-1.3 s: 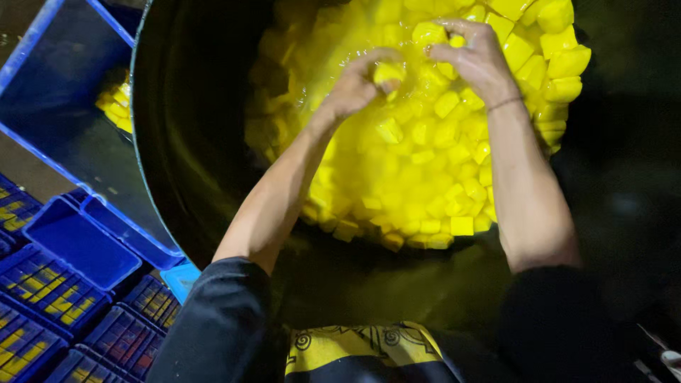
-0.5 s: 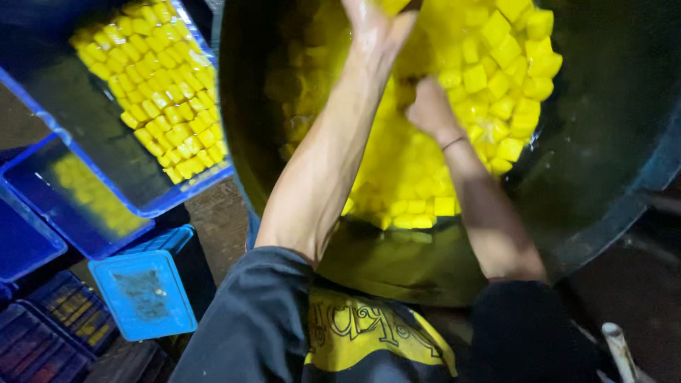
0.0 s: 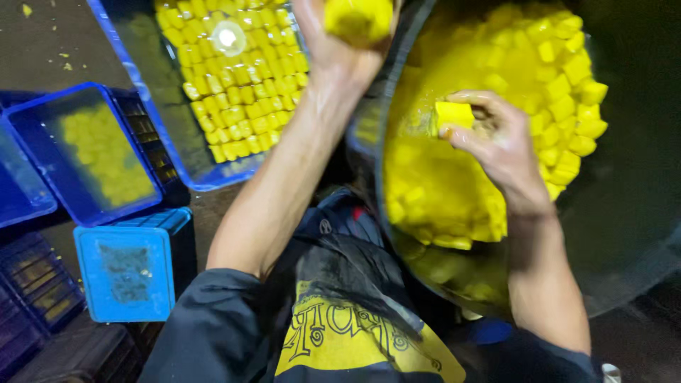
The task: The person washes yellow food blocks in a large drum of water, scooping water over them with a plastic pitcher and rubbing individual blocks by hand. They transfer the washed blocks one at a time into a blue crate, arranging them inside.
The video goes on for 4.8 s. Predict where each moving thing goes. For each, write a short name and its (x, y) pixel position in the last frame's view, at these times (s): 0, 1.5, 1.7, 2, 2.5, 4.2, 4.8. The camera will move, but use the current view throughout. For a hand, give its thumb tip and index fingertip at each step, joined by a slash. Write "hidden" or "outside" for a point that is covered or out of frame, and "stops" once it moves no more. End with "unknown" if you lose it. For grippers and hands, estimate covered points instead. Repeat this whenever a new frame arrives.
bunch of yellow food blocks: hidden hidden hidden hidden hidden (359, 24) (271, 114)
bunch of yellow food blocks: hidden hidden hidden hidden hidden (452, 121) (251, 109)
right hand: (444, 135)/(448, 104) (267, 141)/(277, 104) (482, 163)/(496, 153) (448, 166)/(460, 151) (494, 108)/(504, 105) (444, 142)/(440, 111) (239, 133)/(237, 94)

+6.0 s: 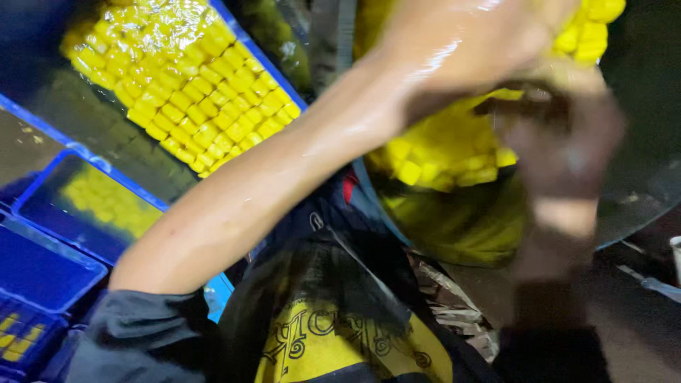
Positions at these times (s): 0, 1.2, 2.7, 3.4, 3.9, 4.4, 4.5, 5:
bunch of yellow food blocks: hidden hidden (401, 84) (158, 29) hidden hidden hidden hidden
left hand: (530, 14)/(506, 23) (456, 45)/(445, 27) outside (131, 32)/(185, 2) (146, 4)/(161, 14) (525, 73)/(542, 58) (493, 89)/(503, 81) (407, 110)/(414, 102)
right hand: (500, 109)/(519, 76) outside (407, 105)/(403, 55) (138, 38)/(146, 24) (131, 28)/outside (494, 100)/(495, 87) (490, 99)/(489, 87) (460, 88)/(456, 73)

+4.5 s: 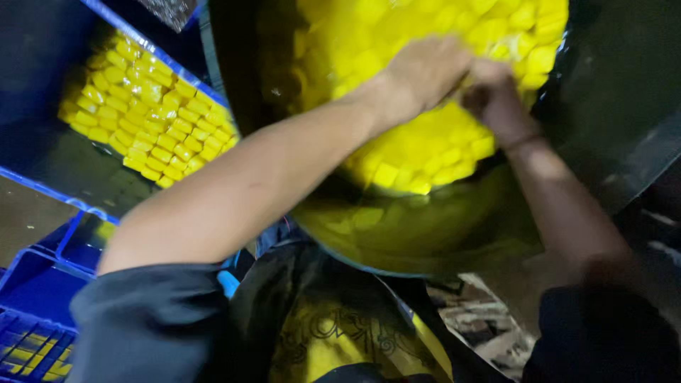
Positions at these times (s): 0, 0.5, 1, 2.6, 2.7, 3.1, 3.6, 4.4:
bunch of yellow food blocks: hidden hidden hidden hidden (175, 58) (144, 151) hidden hidden
bunch of yellow food blocks: hidden hidden hidden (364, 85) (272, 146) (118, 188) hidden hidden
left hand: (451, 75)/(462, 65) (382, 109)/(389, 99) (354, 44)/(356, 41) unknown
right hand: (450, 87)/(447, 74) (429, 78)/(423, 63) outside (360, 95)/(351, 66) (284, 163)/(261, 121) (139, 206)/(62, 158) (85, 152)/(79, 110) (411, 106)/(414, 96)

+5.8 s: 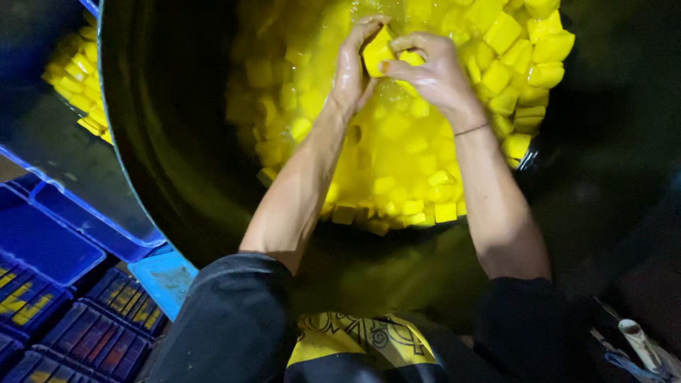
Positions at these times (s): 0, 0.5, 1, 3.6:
bunch of yellow food blocks: (380, 53) (282, 58) (146, 65) hidden
right hand: (387, 64)/(393, 44) (373, 88)/(382, 78) (218, 192)/(210, 142) unknown

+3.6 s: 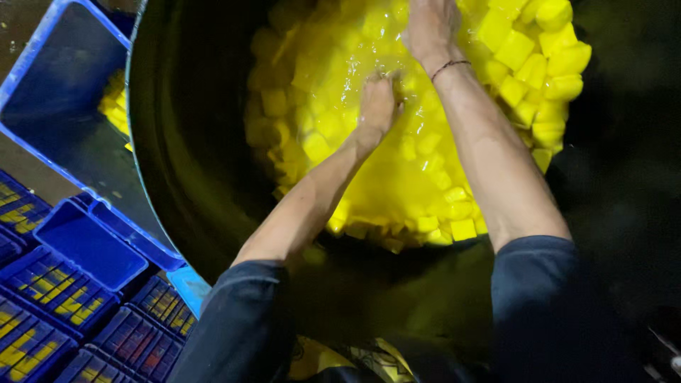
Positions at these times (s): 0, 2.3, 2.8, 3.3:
left hand: (404, 92)/(404, 61) (93, 108)/(117, 93) (170, 140)/(144, 121) (410, 190)/(402, 152)

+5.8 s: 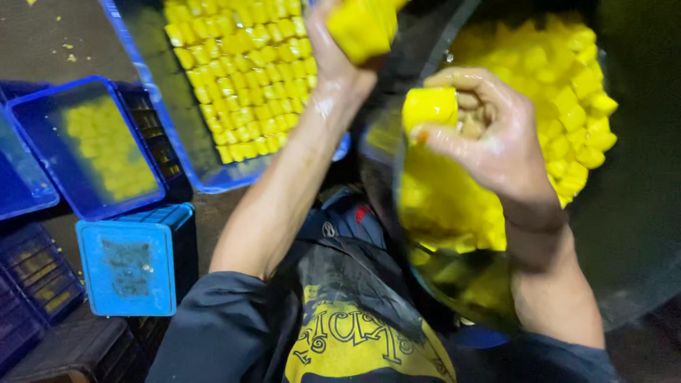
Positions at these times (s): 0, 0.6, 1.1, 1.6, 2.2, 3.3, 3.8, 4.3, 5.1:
bunch of yellow food blocks: (430, 112) outside hidden hidden hidden hidden hidden hidden hidden
bunch of yellow food blocks: hidden hidden hidden hidden hidden (485, 107) (434, 81) (355, 40) hidden
left hand: outside outside (213, 29)/(178, 2) (514, 147)/(516, 130) (397, 189)/(400, 188) (478, 84)/(490, 81) unknown
right hand: (419, 135)/(424, 95) (185, 2)/outside outside (458, 184)/(474, 159) (429, 198)/(430, 188) (487, 105)/(499, 94) (441, 180)/(455, 159) (366, 150)/(382, 100) outside

